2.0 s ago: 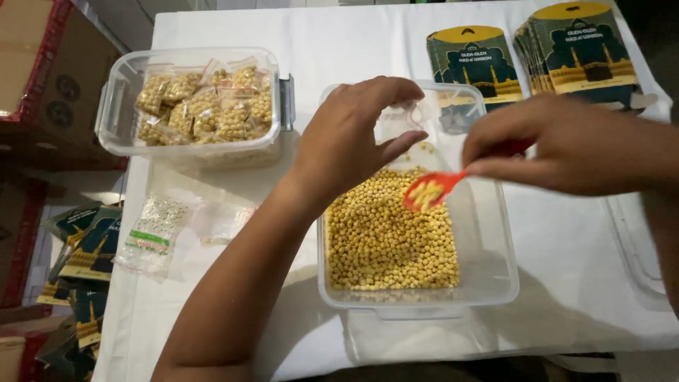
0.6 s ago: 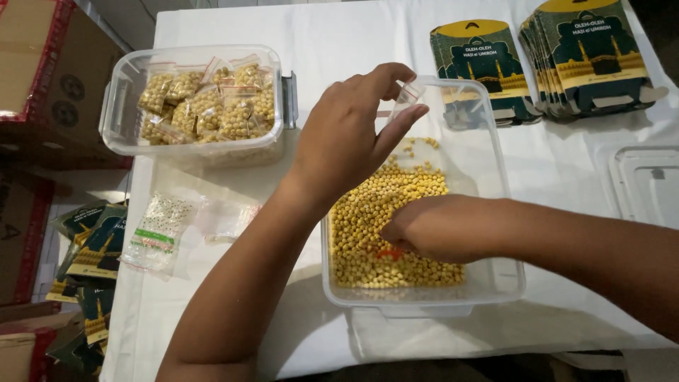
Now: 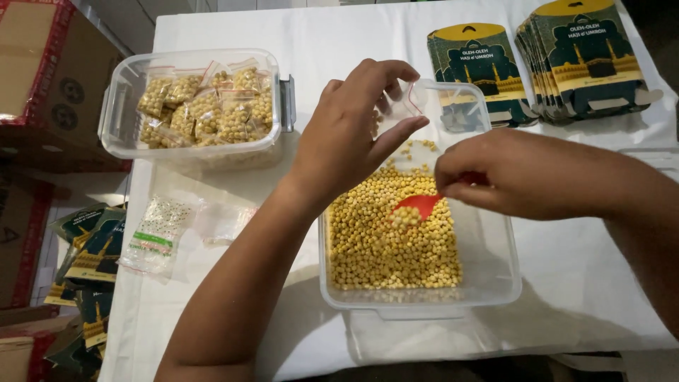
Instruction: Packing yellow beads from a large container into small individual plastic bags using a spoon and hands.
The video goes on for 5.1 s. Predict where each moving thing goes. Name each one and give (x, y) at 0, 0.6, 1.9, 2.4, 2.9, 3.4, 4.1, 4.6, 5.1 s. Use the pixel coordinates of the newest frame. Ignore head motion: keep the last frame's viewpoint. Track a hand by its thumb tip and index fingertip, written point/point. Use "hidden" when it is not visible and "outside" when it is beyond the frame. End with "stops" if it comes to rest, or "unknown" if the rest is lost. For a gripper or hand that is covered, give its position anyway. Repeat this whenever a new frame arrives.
red plastic spoon: (433, 199) (499, 106) (414, 213) (398, 239) (475, 143) (490, 109) (483, 109) (375, 215) (385, 238)
small clear zip bag: (397, 109) (410, 129) (405, 115) (402, 107) (401, 121) (407, 131) (409, 131) (394, 106) (390, 96)
left hand: (424, 121)/(414, 82) (432, 154)/(422, 114) (423, 129)/(414, 94) (417, 111)/(407, 80) (432, 134)/(415, 95) (434, 146)/(422, 106) (435, 151)/(424, 109) (416, 110)/(399, 78) (407, 104)/(394, 71)
right hand: (447, 197)/(460, 207) (522, 100)/(520, 92) (444, 208)/(427, 201) (411, 230)/(417, 240) (505, 138)/(491, 128) (514, 98)/(519, 95) (546, 97)/(551, 123) (410, 213)/(402, 208) (400, 226)/(403, 236)

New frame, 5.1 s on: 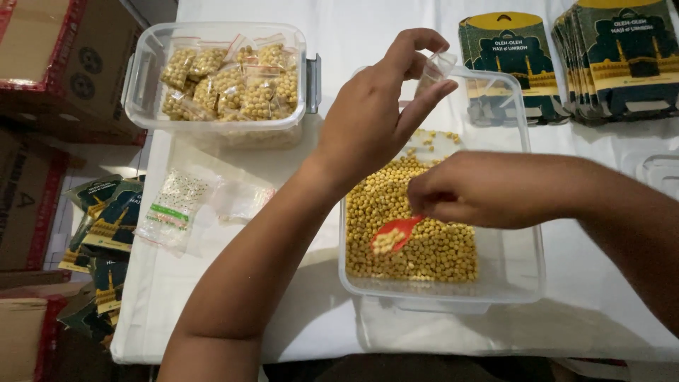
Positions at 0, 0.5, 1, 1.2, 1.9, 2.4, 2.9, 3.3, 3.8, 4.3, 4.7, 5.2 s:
red plastic spoon: (407, 226) (510, 143) (534, 92) (536, 96) (514, 123) (391, 239) (457, 183) (553, 92) (529, 100) (410, 226) stops
small clear zip bag: (433, 76) (441, 101) (446, 111) (447, 112) (445, 96) (442, 97) (429, 75) (443, 105) (447, 97) (435, 102) (451, 93) (448, 102)
left hand: (451, 85)/(438, 51) (469, 122)/(459, 78) (473, 136)/(462, 87) (472, 137)/(461, 88) (460, 113)/(448, 73) (461, 104)/(442, 67) (452, 81)/(444, 47) (467, 126)/(457, 81) (464, 114)/(447, 77) (472, 130)/(436, 77) (451, 81)/(443, 72) (451, 82)/(443, 86)
right hand: (425, 216)/(426, 226) (541, 138)/(534, 139) (564, 85)/(561, 79) (561, 88)/(566, 85) (569, 123)/(556, 134) (438, 226)/(406, 226) (480, 177)/(471, 182) (587, 79)/(579, 85) (567, 93)/(566, 100) (479, 105)/(473, 108) (481, 78)/(478, 81) (461, 85)/(463, 82)

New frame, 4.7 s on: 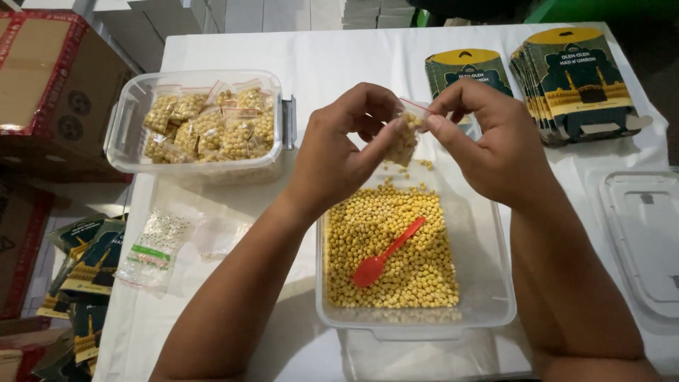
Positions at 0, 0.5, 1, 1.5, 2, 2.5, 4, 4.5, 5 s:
small clear zip bag: (405, 133) (404, 141) (403, 144) (403, 140) (403, 148) (401, 139) (166, 149) stops
small clear zip bag: hidden hidden hidden hidden hidden hidden hidden (221, 250) (260, 182)
left hand: (404, 123)/(397, 115) (405, 123)/(399, 126) (404, 123)/(400, 130) (398, 123)/(396, 126) (405, 131)/(400, 131) (396, 121)/(390, 122) (202, 213)/(201, 194) (213, 257)/(207, 260) (257, 179)/(253, 171)
right hand: (433, 117)/(432, 119) (417, 124)/(419, 121) (413, 129)/(415, 129) (422, 122)/(423, 126) (420, 130)/(422, 132) (426, 123)/(436, 128) (390, 167)/(394, 153) (389, 171)/(394, 157) (394, 176)/(394, 162)

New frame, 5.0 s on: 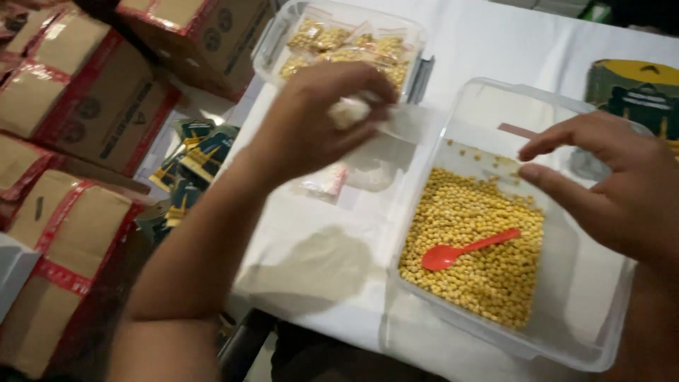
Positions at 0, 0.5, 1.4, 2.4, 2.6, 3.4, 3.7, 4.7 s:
red plastic spoon: (468, 248) (468, 248) (468, 248) (468, 248) (468, 248) (468, 248) (468, 248) (449, 256)
small clear zip bag: (390, 121) (561, 114) (569, 133) (578, 128) (581, 141) (584, 144) (550, 121) (543, 115)
left hand: (387, 117)/(391, 107) (603, 99)/(585, 86) (584, 117)/(552, 137) (564, 148)/(587, 108) (554, 160)/(606, 119) (571, 149)/(599, 127) (567, 144)/(567, 107) (555, 133)/(548, 103)
right hand: (524, 167)/(529, 153) (592, 122)/(582, 123) (561, 133)/(558, 140) (561, 122)/(588, 134) (562, 127)/(594, 142) (559, 135)/(589, 127) (607, 143)/(623, 170) (467, 257)/(463, 267)

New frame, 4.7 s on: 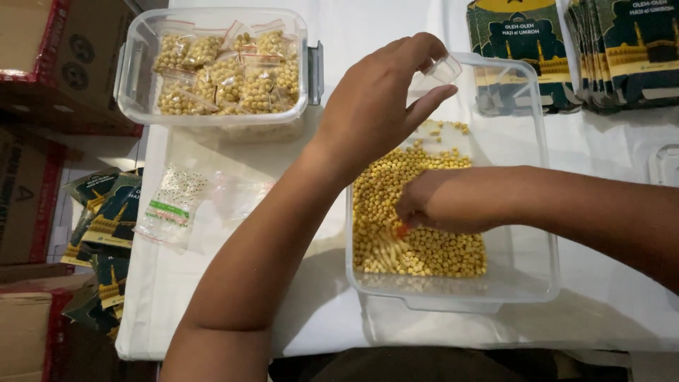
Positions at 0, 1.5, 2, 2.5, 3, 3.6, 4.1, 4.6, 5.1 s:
red plastic spoon: (401, 230) (551, 118) (429, 250) (503, 173) (554, 89) (558, 91) (582, 75) (431, 246) (499, 168)
small clear zip bag: (437, 74) (446, 107) (459, 77) (448, 93) (450, 111) (449, 109) (455, 102) (471, 58) (456, 90)
left hand: (453, 89)/(437, 61) (460, 122)/(454, 93) (473, 93)/(458, 62) (475, 110)/(467, 69) (474, 129)/(475, 88) (481, 130)/(466, 97) (480, 115)/(469, 85) (474, 79)/(470, 50) (480, 102)/(465, 77)
right hand: (417, 224)/(417, 233) (560, 117)/(585, 123) (441, 236)/(448, 241) (518, 168)/(517, 176) (563, 87)/(569, 84) (560, 98)/(568, 92) (624, 95)/(635, 130) (460, 233)/(450, 247) (519, 165)/(516, 170)

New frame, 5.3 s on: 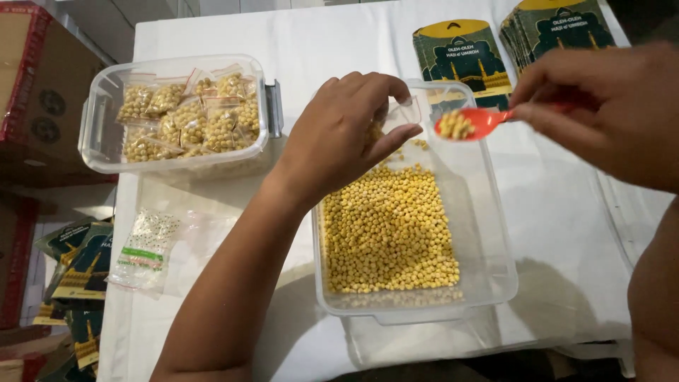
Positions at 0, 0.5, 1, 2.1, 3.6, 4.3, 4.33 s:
red plastic spoon: (496, 118) (466, 112) (472, 116) (402, 248) (461, 99) (394, 227) (393, 236)
small clear zip bag: (397, 118) (397, 127) (398, 130) (403, 98) (394, 119) (395, 100) (395, 100)
left hand: (417, 131)/(403, 105) (422, 147)/(406, 109) (422, 148)/(406, 110) (410, 115)/(399, 90) (420, 132)/(405, 101) (409, 112)/(400, 88) (409, 113)/(400, 88)
right hand: (515, 112)/(518, 106) (488, 112)/(491, 103) (504, 104)/(514, 114) (416, 237)/(427, 243) (485, 92)/(500, 98) (419, 220)/(401, 210) (418, 225)/(406, 220)

